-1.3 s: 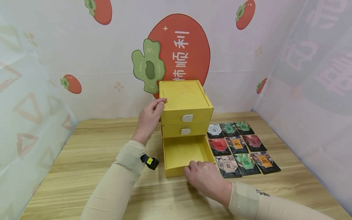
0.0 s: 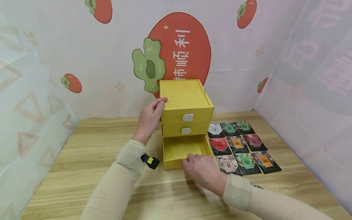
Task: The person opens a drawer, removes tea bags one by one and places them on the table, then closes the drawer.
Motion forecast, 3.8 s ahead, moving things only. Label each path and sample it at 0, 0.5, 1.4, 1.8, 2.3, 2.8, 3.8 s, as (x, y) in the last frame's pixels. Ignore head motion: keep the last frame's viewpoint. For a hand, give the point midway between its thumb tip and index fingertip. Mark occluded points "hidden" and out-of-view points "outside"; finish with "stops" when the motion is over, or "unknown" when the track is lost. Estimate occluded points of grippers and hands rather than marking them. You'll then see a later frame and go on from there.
yellow plastic drawer: (187, 151) (186, 149) (186, 147) (185, 146) (184, 144) (184, 143) (184, 140)
right hand: (188, 165) (188, 162) (187, 158) (187, 155) (185, 152) (184, 149) (185, 145)

